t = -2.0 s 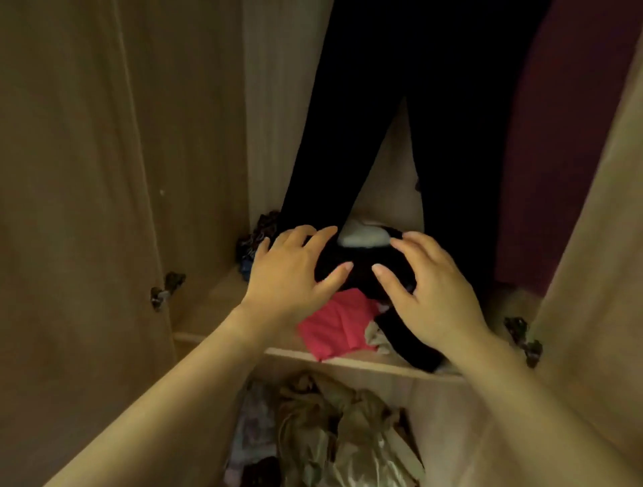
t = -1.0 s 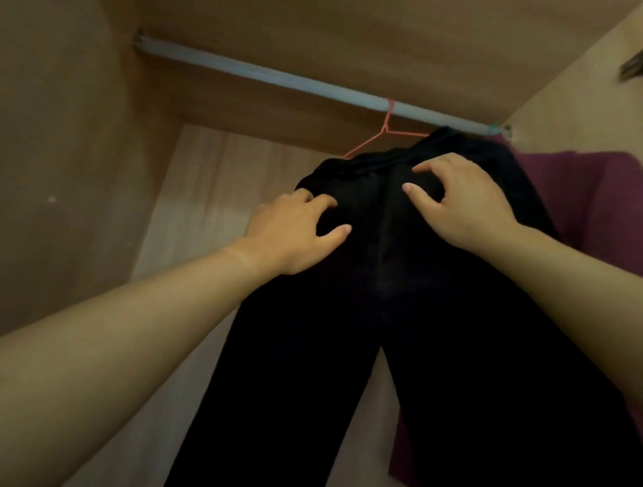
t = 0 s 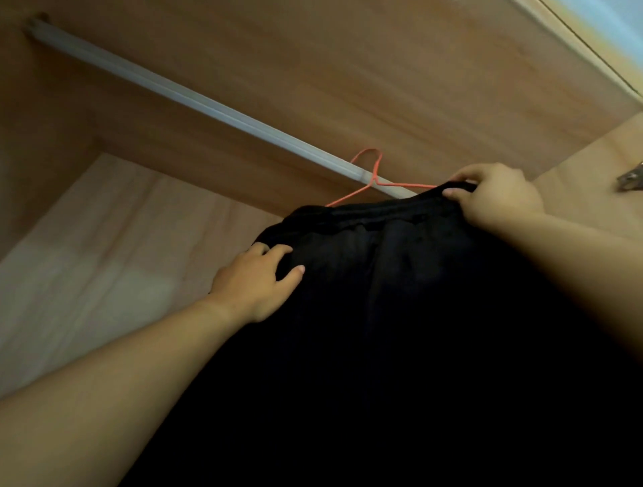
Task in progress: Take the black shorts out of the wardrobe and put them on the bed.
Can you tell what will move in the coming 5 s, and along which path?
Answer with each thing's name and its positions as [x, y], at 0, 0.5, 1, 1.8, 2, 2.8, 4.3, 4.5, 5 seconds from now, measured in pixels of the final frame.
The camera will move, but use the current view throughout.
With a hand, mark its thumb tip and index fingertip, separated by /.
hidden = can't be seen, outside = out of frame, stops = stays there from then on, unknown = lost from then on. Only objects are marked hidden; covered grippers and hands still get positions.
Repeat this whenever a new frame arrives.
black shorts on an orange hanger: [382, 356] [385, 363] outside hidden hidden hidden hidden hidden hidden
left hand: [302, 263]/[291, 243] [298, 264]/[290, 240] [302, 325]/[310, 302] unknown
right hand: [447, 185]/[446, 180] [457, 192]/[457, 186] [520, 351]/[517, 333] unknown

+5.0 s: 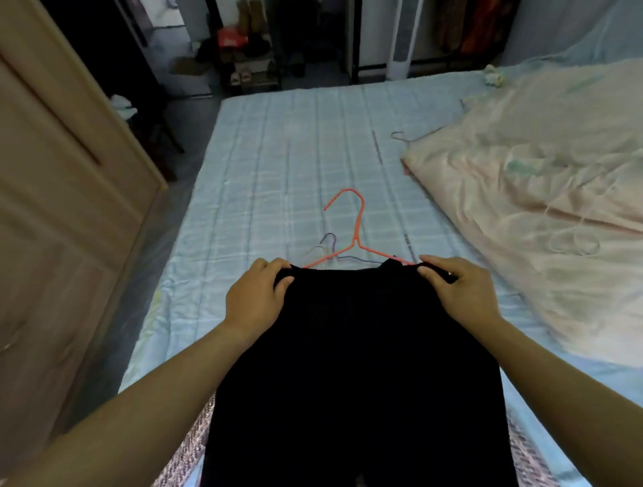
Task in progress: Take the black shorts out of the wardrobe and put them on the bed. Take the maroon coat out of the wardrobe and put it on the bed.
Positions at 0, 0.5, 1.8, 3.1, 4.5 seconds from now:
black shorts on an orange hanger: [360, 397] [356, 339] outside hidden hidden
left hand: [289, 273]/[289, 268] [300, 288]/[294, 281] unknown
right hand: [421, 269]/[419, 258] [379, 275]/[376, 268] unknown

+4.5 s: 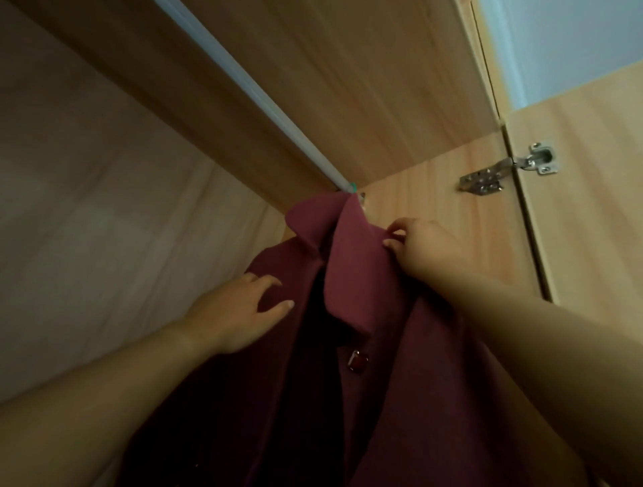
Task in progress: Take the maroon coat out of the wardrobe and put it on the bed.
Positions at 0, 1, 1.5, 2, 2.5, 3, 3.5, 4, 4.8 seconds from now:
maroon coat on a teal hanger: [337, 382] [321, 349] [333, 328] [382, 379] outside hidden hidden hidden hidden
left hand: [295, 302]/[285, 280] [274, 301]/[277, 272] [260, 301]/[278, 263] [295, 280]/[288, 248] [287, 410]/[297, 389] outside unknown
right hand: [383, 241]/[389, 234] [377, 236]/[382, 219] [402, 200]/[401, 195] [468, 236]/[466, 223] outside unknown

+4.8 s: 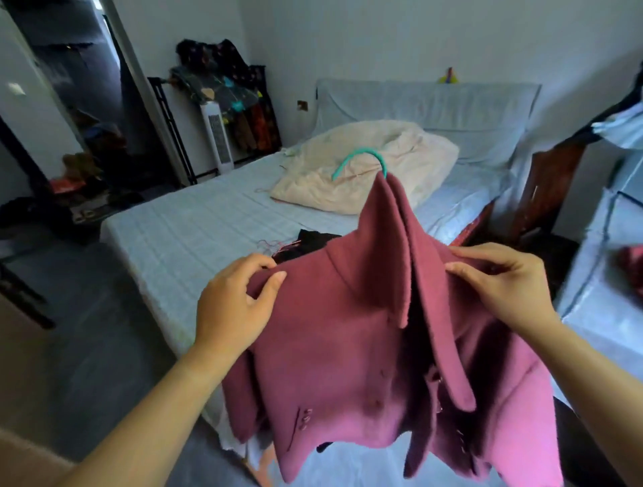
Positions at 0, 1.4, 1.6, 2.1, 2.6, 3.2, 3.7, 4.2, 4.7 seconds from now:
maroon coat on a teal hanger: [392, 362] [320, 238] [316, 254] [313, 259] [312, 261] [312, 266] [313, 270] [316, 266] [322, 266]
left hand: [283, 273]/[277, 269] [264, 225]/[261, 232] [260, 244]/[258, 249] [277, 251]/[272, 258] [284, 243]/[279, 241] [278, 252]/[272, 256] [279, 260]/[273, 259] [283, 256]/[278, 254] [282, 254]/[274, 258]
right hand: [450, 262]/[450, 245] [311, 209]/[307, 204] [306, 225]/[302, 221] [305, 234]/[301, 230] [310, 243]/[309, 242] [316, 242]/[308, 236] [311, 244]/[306, 242] [309, 239]/[305, 237] [308, 241]/[301, 239]

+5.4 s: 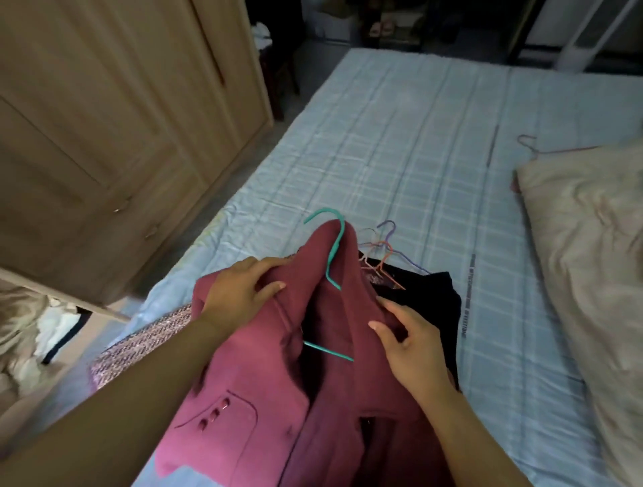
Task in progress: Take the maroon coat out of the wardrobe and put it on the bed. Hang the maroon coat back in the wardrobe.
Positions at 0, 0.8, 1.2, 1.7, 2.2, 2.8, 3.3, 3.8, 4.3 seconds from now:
maroon coat on a teal hanger: [311, 392] outside outside outside outside hidden hidden hidden hidden
left hand: [284, 283]/[284, 264] outside unknown
right hand: [371, 323]/[375, 299] outside outside outside unknown

